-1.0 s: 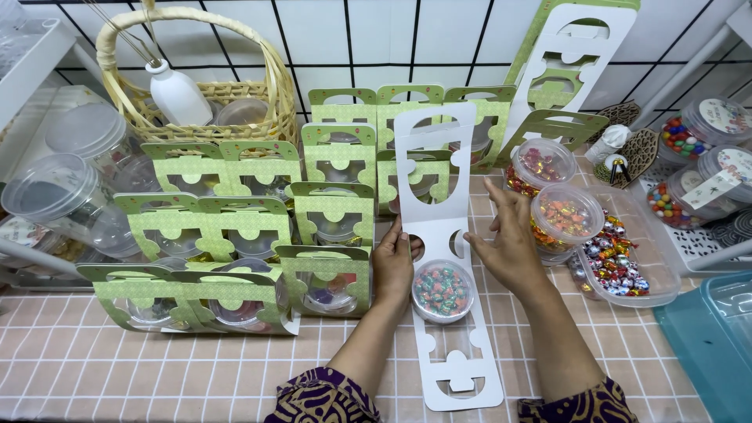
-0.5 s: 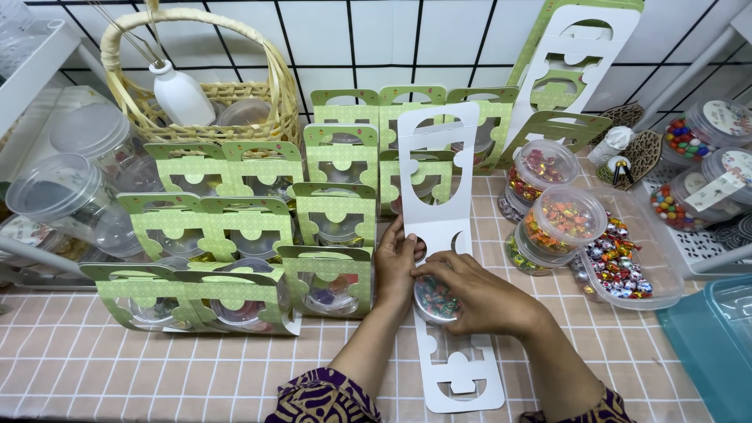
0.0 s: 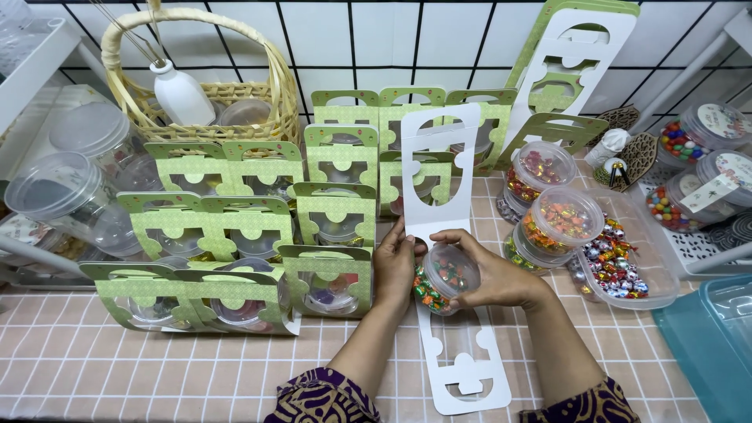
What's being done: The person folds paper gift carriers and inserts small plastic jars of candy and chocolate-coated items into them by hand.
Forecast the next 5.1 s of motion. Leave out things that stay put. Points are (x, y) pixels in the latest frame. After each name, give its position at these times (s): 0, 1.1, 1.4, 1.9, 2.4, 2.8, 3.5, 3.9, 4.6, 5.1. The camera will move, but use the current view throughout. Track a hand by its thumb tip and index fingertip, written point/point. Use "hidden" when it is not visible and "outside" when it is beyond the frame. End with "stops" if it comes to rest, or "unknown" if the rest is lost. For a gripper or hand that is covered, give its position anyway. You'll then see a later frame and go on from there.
green and white paper gift carrier: (448, 249) (449, 277) (451, 276) (447, 271) (444, 280) (444, 280) (449, 273) (433, 226) (467, 229) (470, 224)
small clear jar of green and orange candy: (445, 278) (447, 256) (449, 247) (446, 250) (444, 249) (440, 246) (432, 238) (439, 245) (452, 257) (450, 251)
left hand: (410, 239)/(401, 216) (416, 244)/(405, 218) (417, 232)/(407, 214) (438, 246)/(410, 212) (432, 245)/(404, 210) (426, 237)/(403, 212) (413, 230)/(400, 219) (419, 232)/(404, 218) (418, 234)/(412, 209) (457, 261)/(446, 230)
right hand: (450, 310)/(433, 239) (443, 294)/(437, 220) (439, 281)/(440, 215) (474, 219)/(498, 192) (471, 226)/(476, 217) (471, 230)/(466, 212) (469, 282)/(469, 197) (461, 243)/(467, 189) (473, 231)/(486, 224) (474, 230)/(481, 219)

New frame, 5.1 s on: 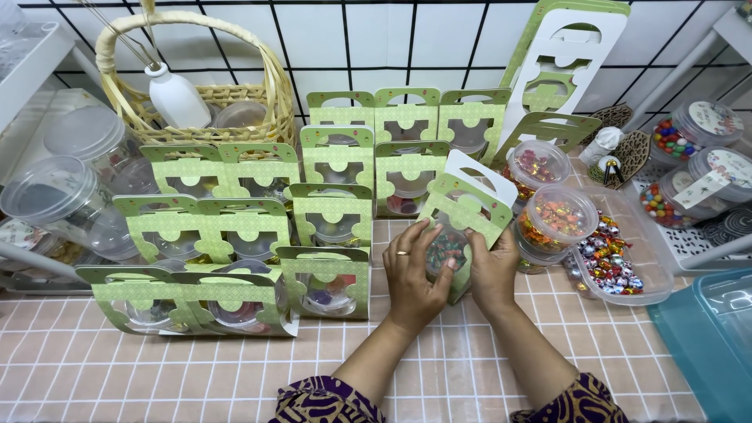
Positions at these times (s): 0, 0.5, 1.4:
green and white paper gift carrier: (465, 223) (447, 240) (443, 236)
left hand: (452, 261)/(441, 230) (465, 289)/(456, 227) (426, 255)/(434, 231)
right hand: (469, 230)/(476, 219) (481, 261)/(457, 219) (447, 249)/(441, 230)

